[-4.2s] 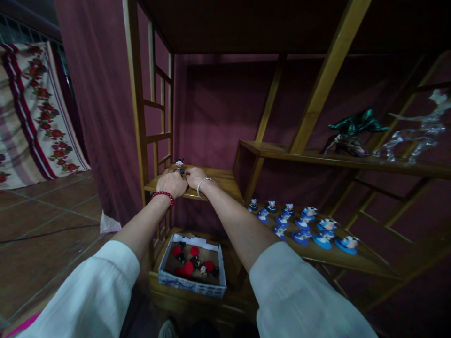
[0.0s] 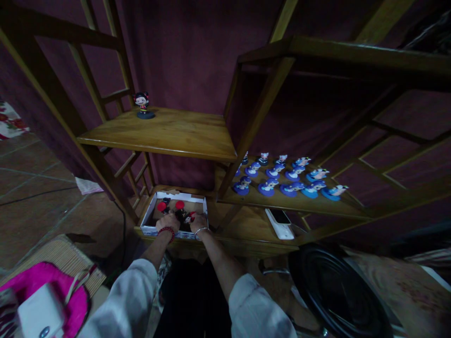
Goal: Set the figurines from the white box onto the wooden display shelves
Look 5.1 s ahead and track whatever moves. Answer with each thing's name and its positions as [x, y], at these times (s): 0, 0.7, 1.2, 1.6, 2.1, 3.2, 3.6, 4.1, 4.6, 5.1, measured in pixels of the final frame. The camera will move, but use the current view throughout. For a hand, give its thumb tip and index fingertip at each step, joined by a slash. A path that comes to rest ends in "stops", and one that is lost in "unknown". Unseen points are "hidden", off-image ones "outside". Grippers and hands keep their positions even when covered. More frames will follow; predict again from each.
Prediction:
black-haired doll figurine with red base: [189, 220] [185, 220] [185, 220] [187, 219] [188, 216] [190, 217] [190, 220] [191, 227] [196, 235] [201, 239]
left hand: [176, 219]/[174, 216] [176, 220]/[175, 217] [176, 220]/[176, 218] [178, 220]/[176, 219] [179, 221]/[177, 218] [183, 222]/[182, 213] [185, 227]/[184, 216] [187, 233]/[186, 219] [191, 244]/[188, 224] [193, 252]/[190, 227]
right hand: [193, 223]/[190, 219] [189, 223]/[187, 214] [187, 227]/[187, 220] [189, 220]/[188, 216] [191, 216]/[189, 210] [193, 215]/[193, 206] [191, 217]/[191, 206] [194, 223]/[194, 210] [200, 232]/[199, 215] [204, 237]/[202, 217]

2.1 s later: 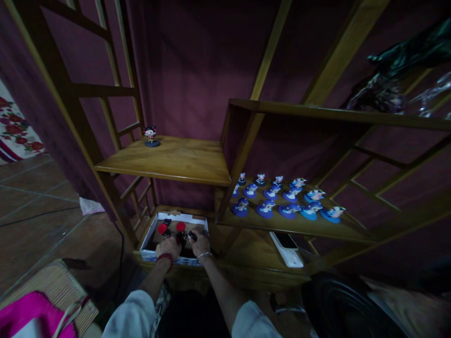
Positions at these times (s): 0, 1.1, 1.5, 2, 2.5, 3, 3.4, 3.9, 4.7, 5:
black-haired doll figurine with red base: [188, 238] [190, 238] [189, 241] [191, 248] [195, 255] [199, 257] [197, 265] [197, 268] [201, 276] [203, 281]
left hand: [179, 244]/[177, 241] [183, 245]/[182, 236] [185, 251]/[184, 238] [187, 257]/[186, 242] [190, 269]/[188, 247] [192, 278]/[189, 250] [189, 289]/[187, 255] [187, 293]/[185, 258] [192, 291]/[195, 275] [194, 294]/[196, 281]
right hand: [191, 239]/[190, 232] [193, 237]/[194, 228] [191, 239]/[191, 228] [194, 246]/[194, 232] [199, 256]/[199, 238] [203, 261]/[201, 240] [200, 272]/[201, 245] [198, 279]/[198, 249] [204, 286]/[199, 258] [205, 293]/[201, 268]

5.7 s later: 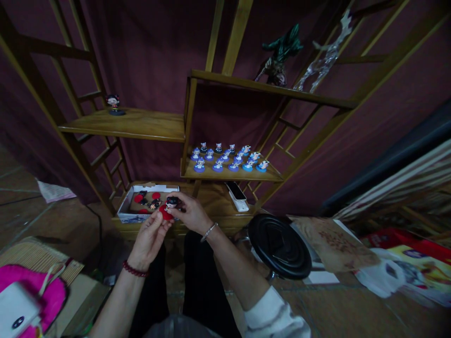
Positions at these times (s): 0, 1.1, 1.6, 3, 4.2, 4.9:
black-haired doll figurine with red base: [170, 207] [168, 207] [166, 207] [164, 207] [159, 203] [160, 204]
left hand: [163, 213]/[166, 211] [162, 215]/[162, 206] [159, 215]/[162, 211] [157, 215]/[160, 208] [153, 213]/[154, 207] [154, 213]/[154, 206]
right hand: [170, 210]/[165, 197] [167, 210]/[165, 199] [165, 213]/[163, 201] [162, 212]/[158, 201] [160, 208]/[153, 193] [159, 209]/[155, 198]

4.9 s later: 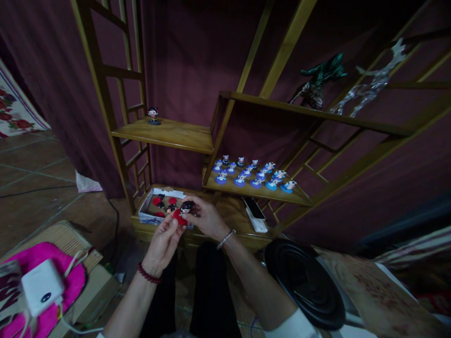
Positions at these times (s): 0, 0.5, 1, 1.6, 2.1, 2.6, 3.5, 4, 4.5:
black-haired doll figurine with red base: [185, 211] [185, 210] [180, 199] [171, 171] [168, 153] [170, 132] [173, 125] [174, 122] [174, 120]
left hand: [179, 219]/[179, 212] [178, 217]/[179, 208] [174, 207]/[175, 198] [166, 180]/[167, 171] [161, 162]/[159, 158] [162, 145]/[163, 138] [162, 139]/[171, 131] [167, 133]/[172, 129] [170, 131]/[171, 131]
right hand: [184, 216]/[181, 204] [184, 214]/[181, 204] [181, 206]/[183, 182] [169, 188]/[173, 164] [164, 167]/[168, 148] [165, 145]/[168, 131] [169, 137]/[175, 120] [171, 132]/[177, 118] [172, 129]/[178, 117]

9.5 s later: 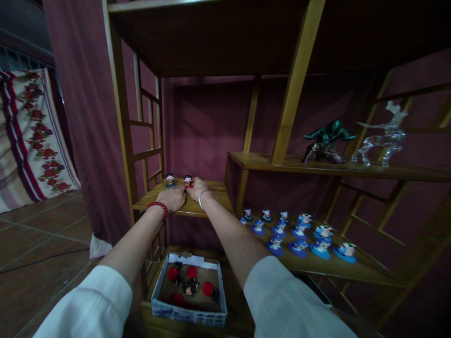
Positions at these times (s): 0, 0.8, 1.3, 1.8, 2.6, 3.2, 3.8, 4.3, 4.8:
left hand: [185, 193]/[187, 191] [184, 193]/[184, 193] [183, 193]/[184, 191] [181, 192]/[181, 193] [180, 210]/[181, 205] [188, 231]/[183, 209] [190, 271]/[191, 253] [183, 303]/[183, 304] [180, 302]/[181, 303]

